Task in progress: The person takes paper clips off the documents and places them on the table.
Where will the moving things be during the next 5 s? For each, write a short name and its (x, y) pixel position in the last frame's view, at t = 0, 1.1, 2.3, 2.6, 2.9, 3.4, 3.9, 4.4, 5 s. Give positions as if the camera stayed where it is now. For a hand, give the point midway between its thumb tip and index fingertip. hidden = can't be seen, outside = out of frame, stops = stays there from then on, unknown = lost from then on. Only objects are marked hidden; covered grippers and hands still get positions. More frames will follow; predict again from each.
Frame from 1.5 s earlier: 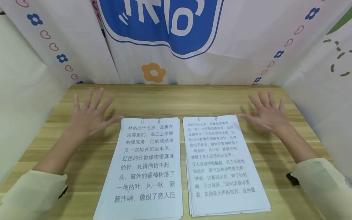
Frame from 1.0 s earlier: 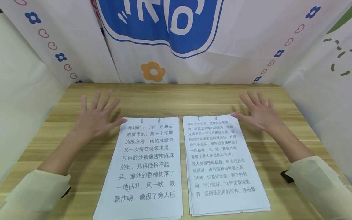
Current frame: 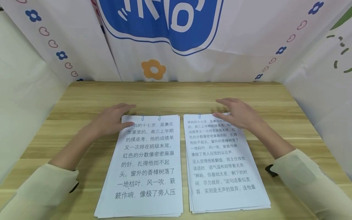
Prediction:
right hand: (210, 107) (189, 111) (174, 112) (171, 113) stops

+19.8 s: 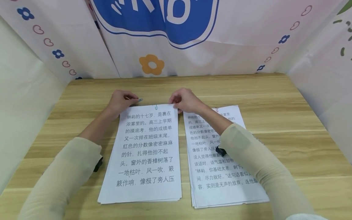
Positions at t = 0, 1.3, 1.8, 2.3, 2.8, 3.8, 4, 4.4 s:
left hand: (133, 100) (146, 103) (150, 104) stops

